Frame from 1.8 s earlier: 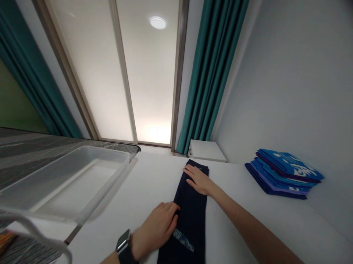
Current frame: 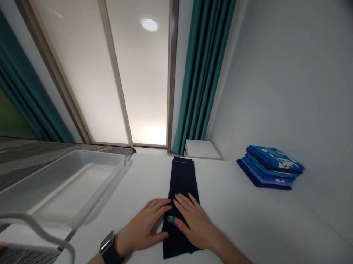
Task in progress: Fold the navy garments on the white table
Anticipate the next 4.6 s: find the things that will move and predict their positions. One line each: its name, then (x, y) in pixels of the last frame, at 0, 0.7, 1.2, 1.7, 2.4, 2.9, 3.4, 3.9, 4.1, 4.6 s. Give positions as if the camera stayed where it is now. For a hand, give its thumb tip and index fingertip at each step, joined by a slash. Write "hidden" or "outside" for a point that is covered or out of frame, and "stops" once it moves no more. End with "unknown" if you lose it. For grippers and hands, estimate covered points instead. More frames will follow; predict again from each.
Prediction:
left hand: (166, 234)/(174, 209) (163, 206)/(170, 193) (174, 162)/(175, 160) (177, 158)/(176, 164) (178, 161)/(178, 161) (174, 186)/(181, 174) (170, 206)/(179, 196) (173, 210)/(179, 213) (177, 228)/(180, 221) (177, 216)/(181, 205)
right hand: (176, 221)/(172, 201) (180, 241)/(170, 211) (180, 240)/(170, 211) (180, 242)/(169, 213) (180, 242)/(169, 213) (180, 242)/(170, 213) (179, 259)/(171, 211) (179, 239)/(174, 219) (181, 227)/(177, 222) (186, 210)/(181, 210)

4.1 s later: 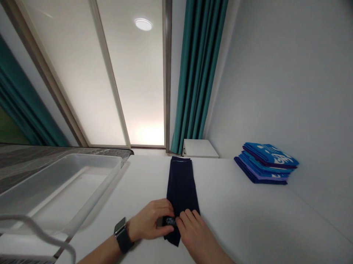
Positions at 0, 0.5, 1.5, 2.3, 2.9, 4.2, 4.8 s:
navy garment: (182, 199) (181, 189) (180, 201) (181, 198) (177, 192) stops
left hand: (175, 229)/(178, 222) (176, 216)/(179, 205) (172, 194)/(172, 195) (178, 212)/(183, 194) (175, 211)/(181, 192) (171, 176)/(172, 176) (170, 215)/(179, 199)
right hand: (180, 227)/(176, 222) (184, 210)/(179, 210) (188, 189)/(186, 189) (189, 192)/(186, 191) (179, 210)/(178, 194) (179, 213)/(174, 196) (178, 212)/(174, 196)

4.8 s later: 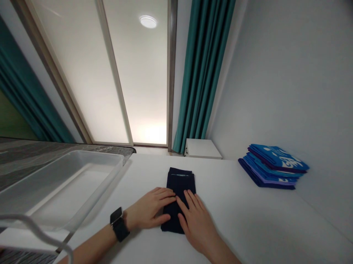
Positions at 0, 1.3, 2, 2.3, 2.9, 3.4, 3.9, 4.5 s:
navy garment: (180, 193) (181, 199) (179, 196) (177, 194) (168, 191) (171, 193) stops
left hand: (171, 217)/(181, 201) (172, 211)/(176, 203) (172, 186)/(170, 180) (169, 180)/(167, 183) (166, 179)/(165, 185) (166, 183)/(169, 184) (170, 183)/(174, 177) (176, 193)/(179, 181)
right hand: (180, 214)/(176, 197) (193, 216)/(185, 207) (192, 184)/(195, 173) (189, 181)/(187, 175) (167, 195)/(170, 180) (171, 194)/(171, 180) (184, 188)/(182, 178) (181, 192)/(181, 180)

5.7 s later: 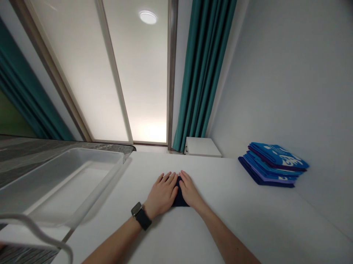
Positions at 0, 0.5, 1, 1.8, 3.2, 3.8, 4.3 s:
navy garment: (180, 193) (169, 192) (173, 189) (177, 188) (175, 188) (176, 188) (180, 188)
left hand: (177, 188)/(180, 176) (165, 181)/(171, 175) (168, 205)/(175, 181) (168, 177)/(169, 176) (164, 190)/(169, 181) (163, 192)/(170, 185) (166, 200)/(167, 194)
right hand: (179, 180)/(178, 173) (176, 207)/(169, 186) (185, 196)/(174, 185) (186, 176)/(189, 167) (183, 194)/(180, 191) (191, 194)/(185, 194) (194, 180)/(191, 182)

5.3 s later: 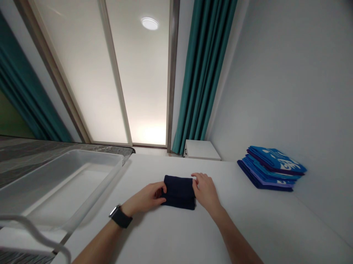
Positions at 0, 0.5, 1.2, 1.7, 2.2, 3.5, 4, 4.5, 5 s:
navy garment: (179, 192) (172, 192) (172, 192) (179, 194) (179, 198) (186, 193) (219, 172) (222, 171) (231, 182)
left hand: (165, 200)/(165, 195) (158, 178)/(161, 174) (165, 183)/(169, 176) (167, 184)/(165, 174) (169, 193)/(162, 174) (178, 201)/(179, 184) (206, 171)/(200, 170) (223, 169)/(222, 171) (230, 174)/(228, 175)
right hand: (192, 181)/(189, 178) (173, 194)/(172, 179) (178, 188)/(173, 180) (187, 190)/(188, 174) (186, 193)/(186, 172) (194, 197)/(191, 183) (224, 177)/(224, 172) (229, 192)/(223, 181) (244, 171)/(238, 167)

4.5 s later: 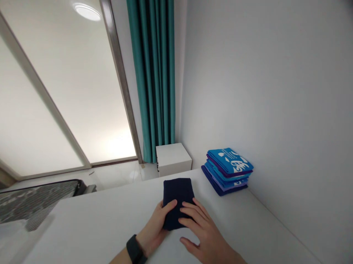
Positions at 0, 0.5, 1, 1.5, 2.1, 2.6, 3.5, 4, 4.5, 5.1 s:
navy garment: (178, 202) (188, 214) (208, 190) (232, 151) (233, 153) (226, 152) (227, 151) (227, 151) (230, 150) (230, 151)
left hand: (177, 200)/(180, 197) (184, 207)/(187, 202) (205, 181)/(206, 181) (224, 146)/(214, 144) (227, 151)/(218, 144) (223, 162)/(227, 152) (219, 171)/(223, 159) (218, 169)/(224, 159) (215, 158)/(219, 153) (214, 152)/(217, 147)
right hand: (184, 235)/(177, 221) (200, 196)/(197, 184) (220, 182)/(221, 179) (245, 152)/(246, 150) (248, 158)/(246, 153) (230, 146)/(224, 143) (225, 152)/(220, 146) (226, 158)/(218, 146) (226, 156)/(220, 146) (225, 158)/(221, 147)

